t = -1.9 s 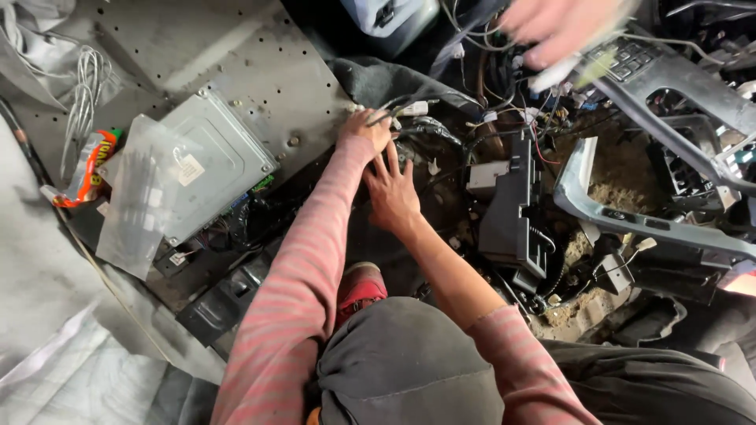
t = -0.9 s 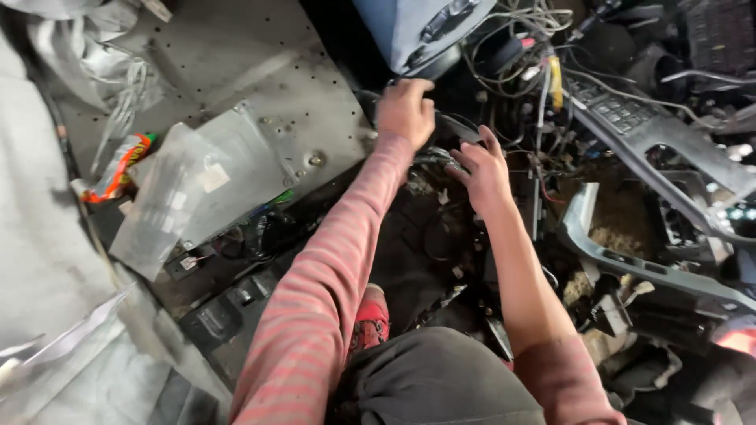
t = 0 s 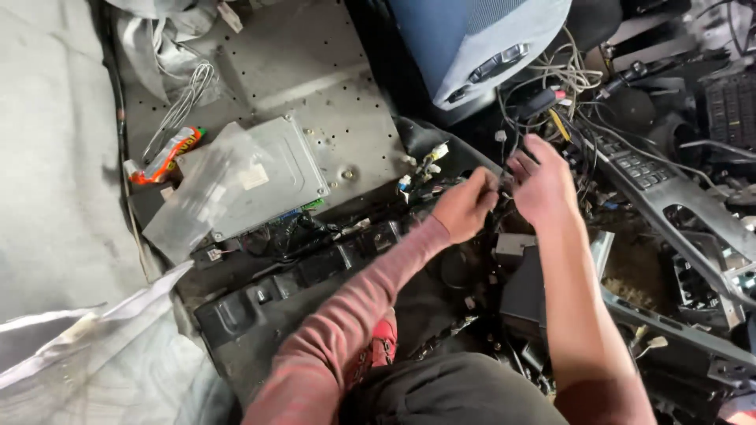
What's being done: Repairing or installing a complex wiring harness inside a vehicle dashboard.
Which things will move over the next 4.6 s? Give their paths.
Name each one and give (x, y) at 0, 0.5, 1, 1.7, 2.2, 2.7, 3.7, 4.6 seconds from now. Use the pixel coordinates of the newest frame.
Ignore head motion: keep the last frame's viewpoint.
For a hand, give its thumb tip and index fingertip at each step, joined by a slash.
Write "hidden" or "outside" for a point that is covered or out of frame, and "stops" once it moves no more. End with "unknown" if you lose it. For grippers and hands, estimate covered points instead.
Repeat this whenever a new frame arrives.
thin black wire with yellow sleeve: (520, 139) (519, 139) (575, 123) (366, 172) (264, 131) (279, 129) (249, 128) (274, 128)
left hand: (495, 193)/(493, 182) (502, 201)/(500, 183) (490, 169)/(500, 157) (329, 86)/(355, 104) (184, 70)/(193, 72) (224, 128)/(215, 121) (201, 181)/(210, 178) (335, 200)/(335, 195)
right hand: (538, 140)/(529, 137) (529, 125)/(516, 124) (633, 92)/(618, 92) (410, 225)/(410, 214) (433, 205)/(444, 171) (426, 232)/(438, 208) (430, 230)/(437, 211) (414, 245)/(415, 229)

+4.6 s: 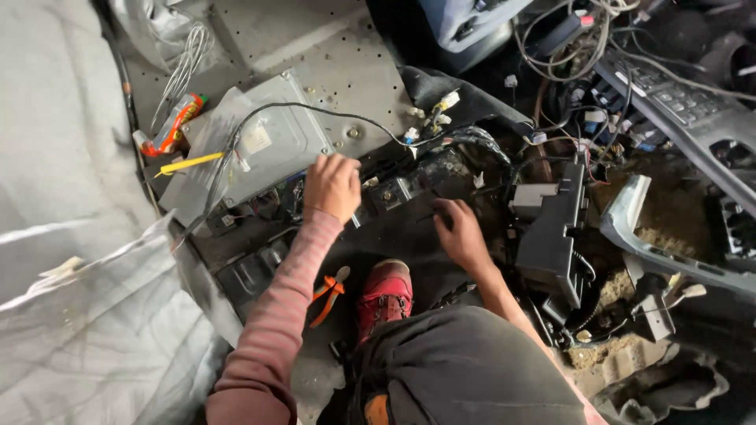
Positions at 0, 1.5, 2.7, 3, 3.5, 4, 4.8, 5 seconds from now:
black taped wiring harness: (472, 135) (523, 146) (516, 131) (514, 136) (537, 138) (539, 145) (492, 135) (489, 141)
left hand: (352, 172)/(351, 167) (493, 132)/(506, 110) (478, 165)/(484, 157) (480, 165)/(480, 158) (524, 142)/(525, 138) (525, 149)/(529, 140) (552, 163)/(555, 157) (571, 224)/(553, 188)
right hand: (435, 217)/(436, 200) (453, 229)/(458, 206) (566, 135)/(571, 136) (561, 132)/(563, 125) (570, 138)/(563, 136) (577, 150)/(578, 146) (589, 252)/(589, 216) (613, 338)/(600, 306)

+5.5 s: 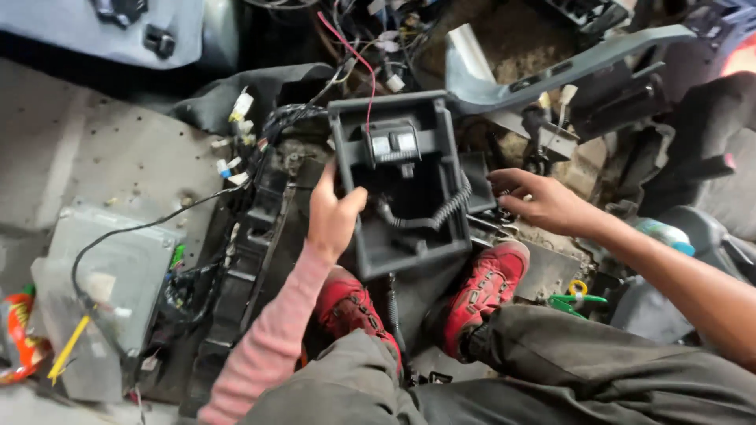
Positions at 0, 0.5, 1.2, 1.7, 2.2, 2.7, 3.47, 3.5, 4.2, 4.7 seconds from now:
black plastic console box with switch: (399, 183) (268, 285) (272, 241) (319, 236) (337, 220) (366, 193) stops
black FUSO remote with coiled cord: (475, 183) (475, 183) (454, 185) (403, 350) (507, 197) (500, 200) (427, 207) (420, 212) (412, 237) (439, 267)
left hand: (361, 193)/(351, 157) (229, 298)/(225, 263) (223, 253)/(223, 225) (267, 247)/(270, 214) (293, 231)/(287, 191) (423, 252)/(406, 193) (351, 213)/(345, 191) (354, 214)/(347, 186) (368, 234)/(359, 227) (384, 251)/(419, 208)
right hand: (502, 206)/(488, 181) (475, 232)/(464, 207) (456, 210)/(458, 179) (446, 360)/(398, 330) (548, 241)/(484, 189) (538, 215)/(480, 188) (436, 181)/(417, 178) (428, 188)/(414, 186) (413, 216)/(410, 214) (417, 254)/(415, 239)

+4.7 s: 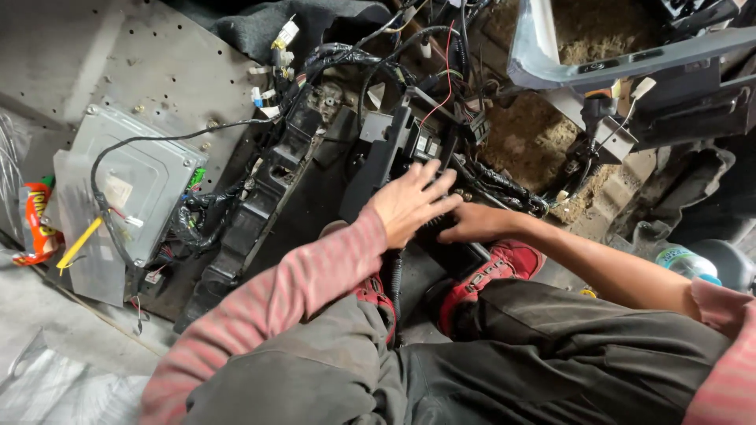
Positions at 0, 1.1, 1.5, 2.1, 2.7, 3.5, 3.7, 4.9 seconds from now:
black FUSO remote with coiled cord: (463, 251) (454, 233) (464, 236) (504, 250) (451, 237) (423, 228) (420, 237) (430, 202)
left hand: (412, 224)/(461, 187) (396, 202)/(404, 175) (406, 202)/(409, 182) (422, 207)/(438, 186) (403, 184)/(417, 165) (398, 201)/(401, 191) (400, 201)/(406, 186) (401, 233)/(408, 195)
right hand: (442, 233)/(443, 217) (462, 195)/(436, 179) (465, 209)/(434, 188) (491, 223)/(448, 241) (460, 218)/(431, 199) (426, 190)/(437, 168) (422, 201)/(436, 169) (432, 185)/(451, 167)

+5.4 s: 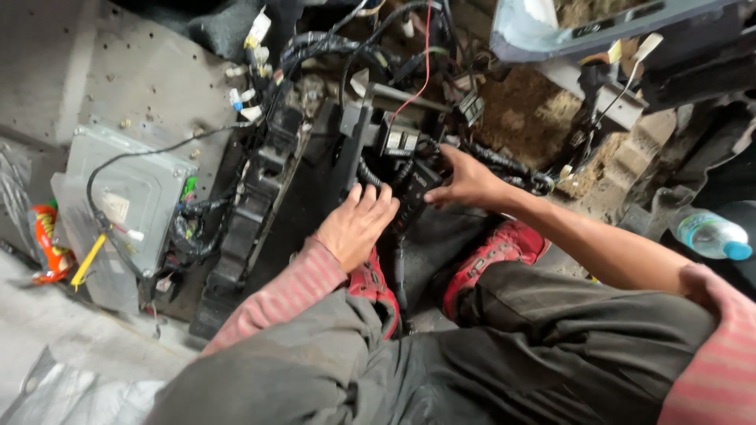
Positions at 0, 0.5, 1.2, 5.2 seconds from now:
black plastic console box with switch: (390, 156) (376, 171) (367, 122) hidden
black FUSO remote with coiled cord: (417, 189) (410, 183) (425, 165) hidden
left hand: (378, 224)/(390, 192) (359, 204)/(316, 160) (323, 181)/(325, 162) (456, 102)/(454, 34)
right hand: (425, 198)/(430, 149) (407, 197)/(422, 152) (422, 170)/(402, 137) unknown

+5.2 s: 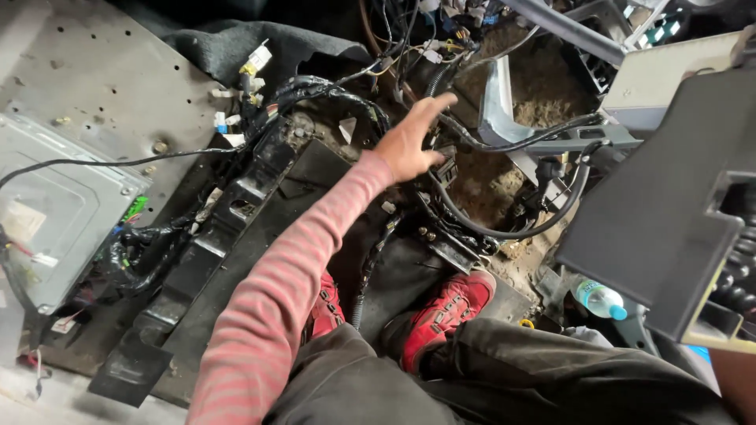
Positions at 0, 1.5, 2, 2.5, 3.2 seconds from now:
black plastic console box with switch: hidden (649, 201) (635, 198) (618, 207) (629, 197)
thin grey cable: (411, 29) (411, 29) outside outside outside
left hand: (442, 158)/(454, 103) (441, 143)/(460, 130) (439, 16)/(425, 12) outside outside

